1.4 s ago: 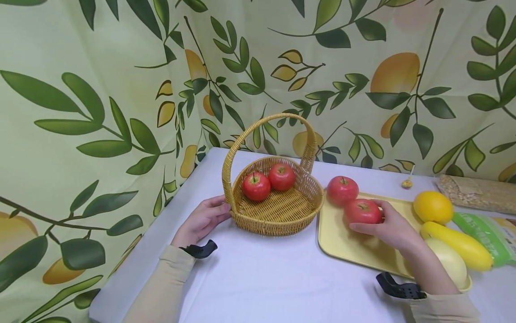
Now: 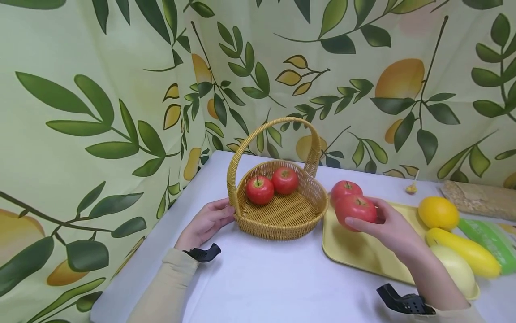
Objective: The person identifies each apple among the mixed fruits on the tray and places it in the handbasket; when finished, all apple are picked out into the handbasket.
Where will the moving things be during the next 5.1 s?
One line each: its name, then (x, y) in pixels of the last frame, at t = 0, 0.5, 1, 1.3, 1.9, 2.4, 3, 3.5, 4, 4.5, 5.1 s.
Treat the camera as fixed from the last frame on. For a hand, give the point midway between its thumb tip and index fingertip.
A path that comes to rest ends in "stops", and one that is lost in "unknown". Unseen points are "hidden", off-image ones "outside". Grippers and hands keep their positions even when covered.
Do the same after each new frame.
red apple: (356, 213) (354, 206) (347, 198) (340, 194) (324, 192) (316, 190) (302, 193) (294, 198) (291, 201) (289, 204) (284, 207)
right hand: (361, 209) (359, 201) (353, 193) (346, 189) (330, 187) (320, 186) (306, 189) (298, 195) (293, 199) (290, 201) (285, 204)

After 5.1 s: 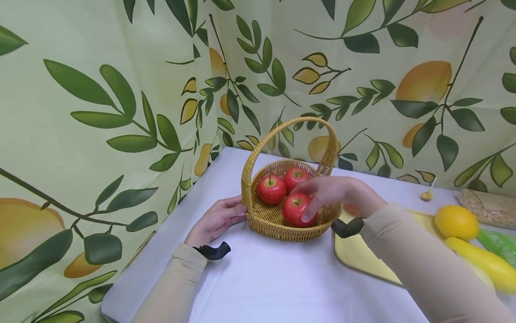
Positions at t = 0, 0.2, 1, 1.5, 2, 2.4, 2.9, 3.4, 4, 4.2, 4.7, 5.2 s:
red apple: (299, 209) (299, 212) (293, 215) (290, 215) stops
right hand: (300, 206) (299, 208) (293, 212) (292, 211) (291, 210) (289, 210) (298, 211) (314, 211) (339, 212) (348, 211) (366, 202) (380, 197)

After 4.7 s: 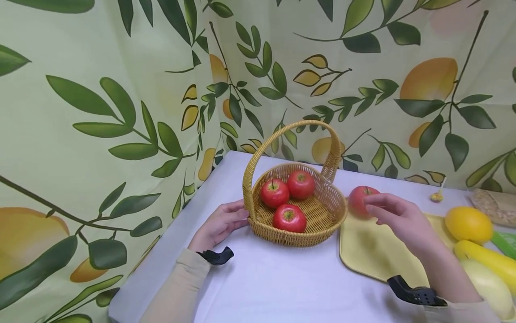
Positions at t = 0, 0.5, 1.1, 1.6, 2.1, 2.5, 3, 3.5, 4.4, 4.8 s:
red apple: (364, 202) (364, 202) (364, 202) (369, 203) (371, 203) (375, 206) (380, 212) (382, 209) (379, 206) (378, 204)
right hand: (370, 205) (385, 198) (379, 195) (380, 193) (381, 201) (384, 202) (385, 209) (389, 207) (382, 201) (380, 198)

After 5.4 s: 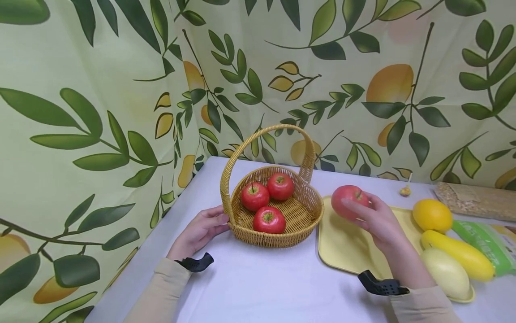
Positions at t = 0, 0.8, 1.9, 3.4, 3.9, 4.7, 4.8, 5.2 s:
red apple: (349, 203) (343, 199) (319, 197) (295, 201) stops
right hand: (357, 197) (350, 192) (323, 190) (294, 196) (292, 196) stops

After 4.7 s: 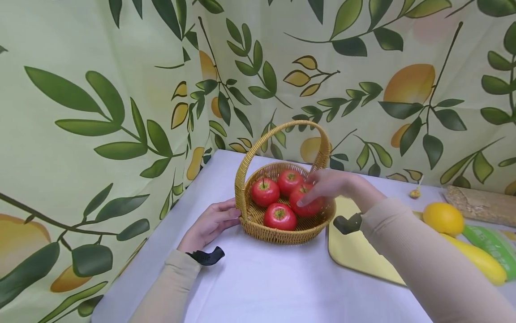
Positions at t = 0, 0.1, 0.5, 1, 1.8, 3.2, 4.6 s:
red apple: (306, 200) (307, 200) (307, 201) (305, 203) (302, 205) (302, 208) (303, 210)
right hand: (305, 195) (305, 195) (304, 198) (302, 199) (303, 202) (304, 209) unknown

